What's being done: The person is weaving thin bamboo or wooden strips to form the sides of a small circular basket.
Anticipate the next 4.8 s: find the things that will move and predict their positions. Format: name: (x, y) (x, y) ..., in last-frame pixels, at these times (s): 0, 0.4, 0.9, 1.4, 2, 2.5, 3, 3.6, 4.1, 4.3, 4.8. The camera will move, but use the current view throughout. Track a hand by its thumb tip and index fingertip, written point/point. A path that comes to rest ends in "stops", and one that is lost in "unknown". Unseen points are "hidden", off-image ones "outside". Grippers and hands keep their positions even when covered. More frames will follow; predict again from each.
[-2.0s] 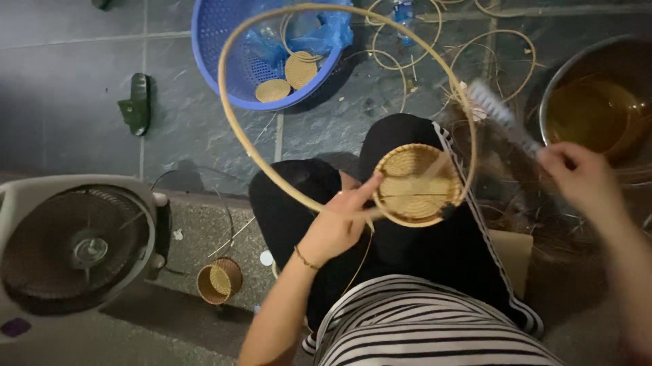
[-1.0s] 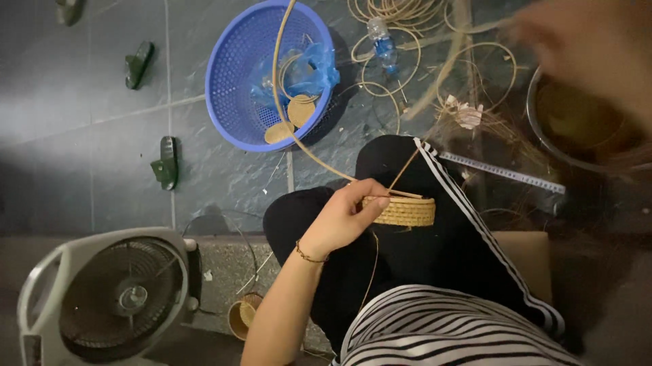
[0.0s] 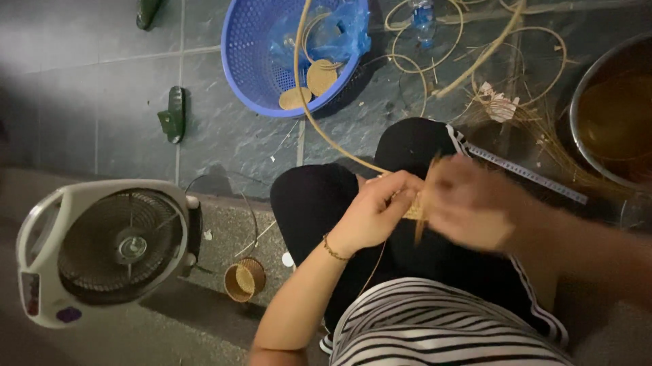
small round woven basket: (414, 206) (428, 210) (427, 202) (433, 206) (426, 214) (424, 206) (428, 210) (430, 216) (427, 201) (436, 201) (417, 201)
long thick rattan cane: (301, 91) (281, 84) (284, 84) (296, 100) (282, 84) (278, 75) (292, 93) (282, 92) (287, 96) (306, 95) (294, 100)
thin weaving strip: (423, 213) (397, 231) (452, 166) (438, 160) (389, 237) (441, 173) (424, 152) (411, 247) (445, 174) (420, 151) (438, 162)
left hand: (411, 199)/(424, 194) (407, 209)/(412, 206) (409, 195)/(411, 192) (420, 192)/(424, 193) (409, 203)/(415, 199) (399, 201)/(406, 197) (415, 192)/(426, 190) (412, 210)/(420, 209) (407, 185)/(416, 188) (419, 191)/(424, 190) (422, 189)/(426, 189)
right hand: (439, 226)/(425, 216) (433, 199)/(425, 194) (563, 78)/(567, 80) (462, 169)/(460, 163) (429, 204)/(424, 208) (510, 97)/(507, 108) (441, 185)/(447, 169) (430, 204)/(422, 203) (538, 85)/(537, 94) (481, 151)/(476, 142) (442, 211)/(441, 204)

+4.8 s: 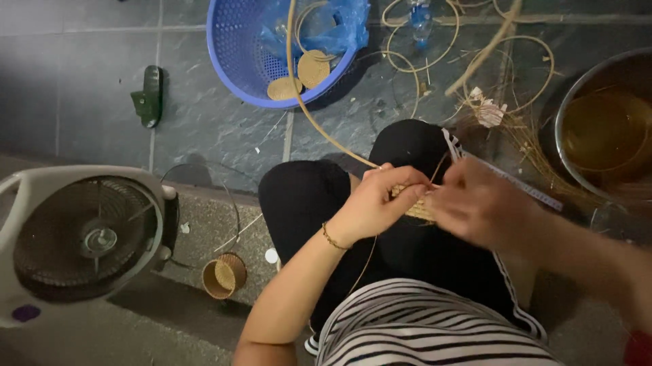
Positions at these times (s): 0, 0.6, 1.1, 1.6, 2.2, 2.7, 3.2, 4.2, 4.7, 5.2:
small round woven basket: (418, 205) (435, 217) (436, 216) (430, 214) (429, 219) (433, 213) (418, 208) (421, 226) (424, 211) (409, 210)
long thick rattan cane: (295, 89) (297, 81) (301, 87) (307, 81) (293, 76) (292, 82) (303, 81) (286, 79) (290, 84) (283, 89)
thin weaving strip: (440, 166) (410, 232) (442, 168) (434, 186) (402, 236) (440, 164) (437, 181) (420, 204) (427, 163) (425, 204)
left hand: (425, 194)/(428, 194) (418, 212)/(424, 208) (428, 204)/(435, 200) (420, 201)/(425, 200) (414, 206)/(424, 203) (423, 200)/(428, 195) (418, 196)/(426, 196) (408, 215)/(410, 213) (412, 203)/(414, 199) (419, 204)/(424, 198)
right hand: (441, 217)/(441, 209) (440, 209)/(425, 203) (460, 185)/(461, 173) (438, 200)/(433, 188) (432, 199)/(421, 196) (462, 172)/(462, 161) (434, 217)/(443, 208) (434, 194)/(425, 195) (474, 165)/(470, 159) (432, 232)/(434, 221)

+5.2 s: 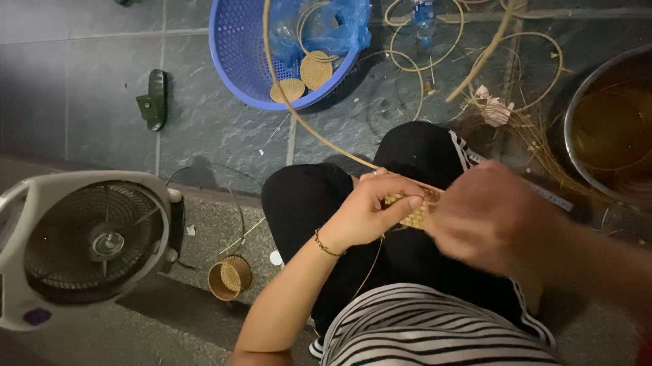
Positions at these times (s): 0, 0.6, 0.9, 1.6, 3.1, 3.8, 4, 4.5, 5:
small round woven basket: (412, 209) (423, 223) (424, 218) (419, 210) (423, 212) (420, 211) (420, 211) (423, 216) (424, 229)
long thick rattan cane: (280, 89) (272, 80) (276, 79) (257, 89) (274, 93) (282, 90) (285, 89) (283, 88) (291, 79)
thin weaving strip: (428, 203) (432, 191) (416, 196) (433, 171) (427, 199) (422, 207) (423, 206) (434, 206) (421, 207)
left hand: (421, 204)/(427, 197) (407, 215)/(416, 212) (414, 209)/(419, 208) (414, 203)/(414, 199) (419, 199)/(425, 195) (419, 197)/(426, 196) (419, 197)/(426, 196) (420, 200)/(426, 198) (412, 225)/(423, 217)
right hand: (436, 231)/(438, 220) (442, 197)/(431, 195) (428, 200)/(421, 200) (470, 188)/(455, 183) (436, 213)/(438, 197) (432, 218)/(431, 210) (436, 219)/(434, 209) (440, 219)/(440, 205) (425, 213)/(425, 202)

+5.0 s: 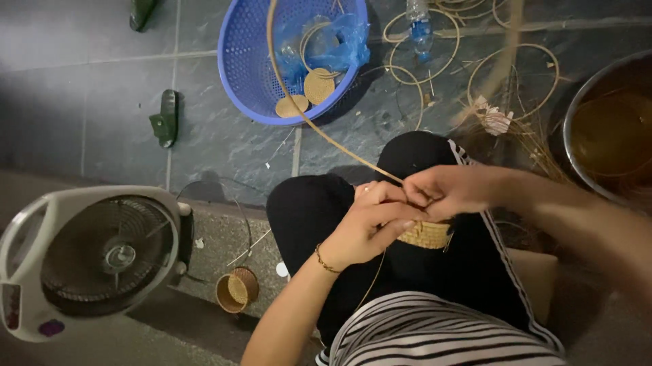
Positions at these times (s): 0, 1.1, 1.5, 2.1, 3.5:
small round woven basket: (424, 232) (381, 214) (365, 217) (376, 210) (345, 226)
long thick rattan cane: (287, 94) (268, 82) (234, 107) (236, 108) (242, 130)
thin weaving strip: (420, 210) (382, 280) (383, 281) (385, 274) hidden
left hand: (410, 228)/(421, 220) (379, 216)/(377, 200) (308, 231)/(316, 224) (375, 211)/(371, 210) (324, 243)/(320, 222)
right hand: (424, 216)/(424, 205) (376, 222)/(360, 201) (583, 289)/(590, 293) (604, 342)/(608, 329) (506, 160)/(521, 145)

